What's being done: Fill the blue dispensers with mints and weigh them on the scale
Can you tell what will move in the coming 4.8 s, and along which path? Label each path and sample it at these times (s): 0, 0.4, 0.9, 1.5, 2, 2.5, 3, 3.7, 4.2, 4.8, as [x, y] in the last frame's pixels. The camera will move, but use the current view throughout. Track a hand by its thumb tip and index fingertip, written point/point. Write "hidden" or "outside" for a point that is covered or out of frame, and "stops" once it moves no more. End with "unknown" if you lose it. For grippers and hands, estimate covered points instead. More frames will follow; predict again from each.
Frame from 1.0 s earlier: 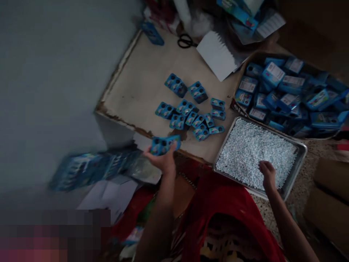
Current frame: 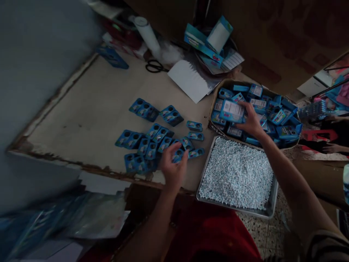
blue mint dispenser: [232, 111] [226, 142] [213, 153] [210, 155] [211, 151] [212, 157] [220, 157] [213, 169] [208, 176] [218, 178]
blue mint dispenser: hidden [259, 121] [259, 126] [250, 137] [230, 161] [222, 157] [221, 168] [221, 174] [214, 183] [223, 182]
right hand: [231, 123]/[237, 103] [226, 156]/[229, 136] [238, 136]/[240, 124] [258, 141]/[258, 137] [236, 167]/[234, 164] [228, 169]/[220, 167] [217, 177]/[226, 158] [213, 185]/[207, 178] [213, 155]/[212, 152] [248, 167]/[248, 161]

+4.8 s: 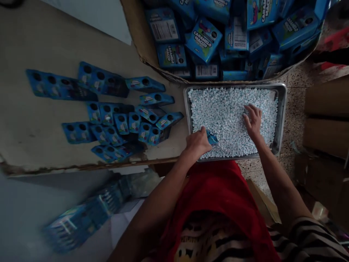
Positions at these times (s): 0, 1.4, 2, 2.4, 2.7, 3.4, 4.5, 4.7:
blue mint dispenser: [210, 136] [222, 125] [214, 118] [226, 118] [218, 122] [210, 119] stops
blue mint dispenser: [212, 140] [222, 132] [214, 127] [224, 125] [220, 130] [214, 127] [210, 129] [214, 129]
left hand: [208, 146]/[206, 135] [222, 131]/[223, 118] [210, 132]/[211, 115] [220, 131]/[227, 113] [221, 134]/[218, 117] [216, 129]/[206, 114] [214, 133]/[209, 119] [220, 132]/[213, 117]
right hand: [242, 114]/[241, 106] [256, 112]/[244, 118] [254, 126]/[252, 123] [238, 121]/[239, 114] [249, 108]/[244, 112] [241, 110]/[225, 117] [226, 119]/[216, 127] [247, 111]/[239, 113]

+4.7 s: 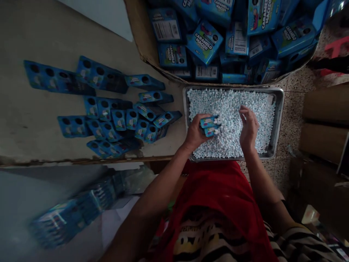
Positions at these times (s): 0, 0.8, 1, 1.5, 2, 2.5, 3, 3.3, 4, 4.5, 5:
blue mint dispenser: [209, 122] [201, 121] [201, 120] [208, 124] [194, 121] [197, 120] outside [112, 47] [96, 42] stops
blue mint dispenser: [212, 131] [204, 130] [204, 129] [210, 132] [200, 127] [200, 130] [78, 16] [125, 60] [114, 59] stops
blue mint dispenser: [204, 41] [204, 41] [204, 41] [204, 41] [204, 41] [204, 41] [204, 41] [205, 43] [163, 68] [128, 99] [126, 123]
blue mint dispenser: [216, 9] [216, 9] [216, 9] [216, 9] [216, 9] [216, 9] [216, 9] [216, 9] outside [191, 97] [179, 121]
left hand: [217, 134]/[211, 119] [211, 138]/[194, 115] [211, 134]/[197, 114] [209, 133]/[206, 119] [200, 134]/[209, 123] [205, 133]/[196, 116] [105, 26]/outside [135, 57]/[100, 44] [176, 79]/[163, 63] [144, 102]/[131, 97] [139, 127]/[126, 118]
right hand: [244, 115]/[236, 116] [222, 127]/[223, 121] [232, 113]/[234, 116] [232, 106]/[228, 116] [237, 111]/[235, 117] [228, 122]/[230, 125] [223, 80]/[223, 79] [203, 60]/[213, 36] [208, 17]/outside [181, 113]/[190, 98] [185, 119]/[186, 116]

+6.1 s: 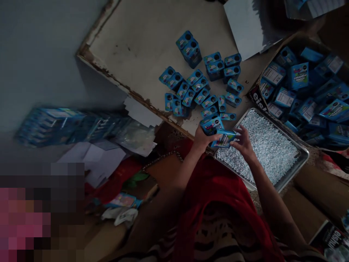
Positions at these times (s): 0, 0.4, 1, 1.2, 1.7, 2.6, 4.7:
blue mint dispenser: [212, 126] [216, 129] [229, 141] [231, 150] [241, 139] [251, 143] [258, 137]
blue mint dispenser: [226, 138] [224, 137] [233, 147] [232, 155] [242, 145] [249, 149] [259, 144]
left hand: [222, 134]/[211, 122] [225, 142]/[214, 126] [235, 154]/[224, 141] [233, 161]/[225, 147] [242, 151]/[238, 138] [247, 150]/[250, 138] [253, 146]/[257, 135]
right hand: [227, 143]/[233, 132] [223, 145]/[231, 137] [250, 141]/[251, 141] [254, 132]/[251, 125] [253, 134]/[251, 132] [285, 147]/[275, 150] [253, 156]/[253, 158]

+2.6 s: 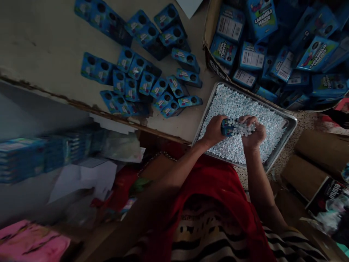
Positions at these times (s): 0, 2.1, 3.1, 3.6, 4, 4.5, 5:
blue mint dispenser: [228, 124] [233, 115] [213, 108] [220, 111] [216, 119] [221, 120] [219, 122]
blue mint dispenser: [228, 131] [234, 124] [212, 118] [217, 121] [217, 125] [222, 128] [220, 130]
left hand: [227, 133]/[227, 119] [230, 127]/[230, 114] [216, 125]/[210, 105] [211, 122]/[218, 108] [215, 132]/[212, 118] [218, 134]/[217, 119] [223, 137]/[218, 118]
right hand: [257, 121]/[248, 128] [235, 138]/[236, 140] unknown

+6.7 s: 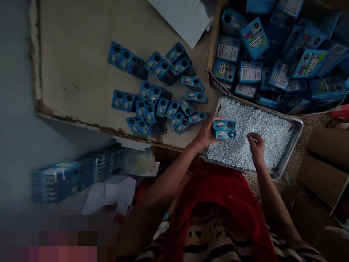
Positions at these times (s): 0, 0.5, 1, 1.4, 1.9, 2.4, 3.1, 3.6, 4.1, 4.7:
blue mint dispenser: [224, 125] [159, 99] [98, 74] [91, 70] stops
blue mint dispenser: [225, 135] [160, 108] [95, 82] [102, 80] stops
blue mint dispenser: [254, 39] [254, 39] [255, 41] [216, 40] [149, 80] [133, 97] [153, 135] [181, 149] [202, 148] [225, 141]
blue mint dispenser: [233, 21] [233, 21] [233, 21] [233, 21] [238, 23] [182, 58] [167, 128] [191, 152] [209, 153] [228, 145]
right hand: [246, 136]/[246, 136] [259, 129]/[260, 129] [250, 56]/[270, 38] [210, 65]/[229, 34] [237, 32]/[244, 18] [182, 61]/[192, 47] [175, 146]/[151, 131] [185, 155]/[183, 138] [220, 120]/[218, 119] [241, 121]/[240, 113]

